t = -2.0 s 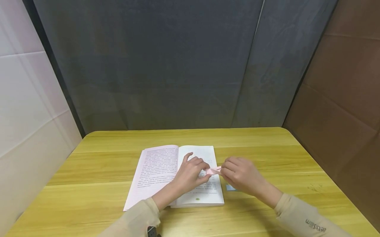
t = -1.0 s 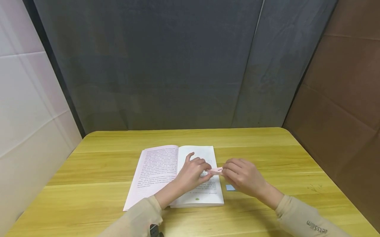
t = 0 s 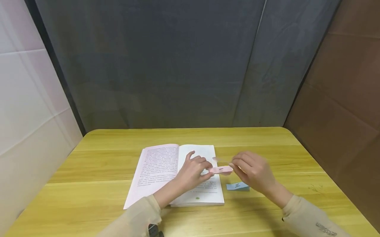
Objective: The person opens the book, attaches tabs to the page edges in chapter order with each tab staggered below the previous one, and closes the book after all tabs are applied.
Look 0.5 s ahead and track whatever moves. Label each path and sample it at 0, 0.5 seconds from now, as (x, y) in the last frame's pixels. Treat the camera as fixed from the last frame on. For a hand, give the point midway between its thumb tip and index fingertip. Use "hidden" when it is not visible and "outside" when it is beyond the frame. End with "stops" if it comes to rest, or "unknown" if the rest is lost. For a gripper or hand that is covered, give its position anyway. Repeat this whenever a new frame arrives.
pink sticky tab pad: (221, 170) (213, 179)
left hand: (204, 170) (196, 179)

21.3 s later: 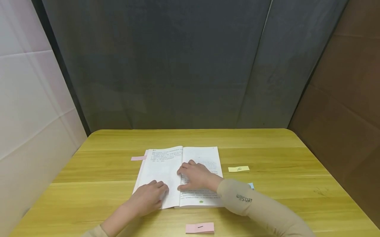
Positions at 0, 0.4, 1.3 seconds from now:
right hand: (170, 180) (170, 185) (170, 189)

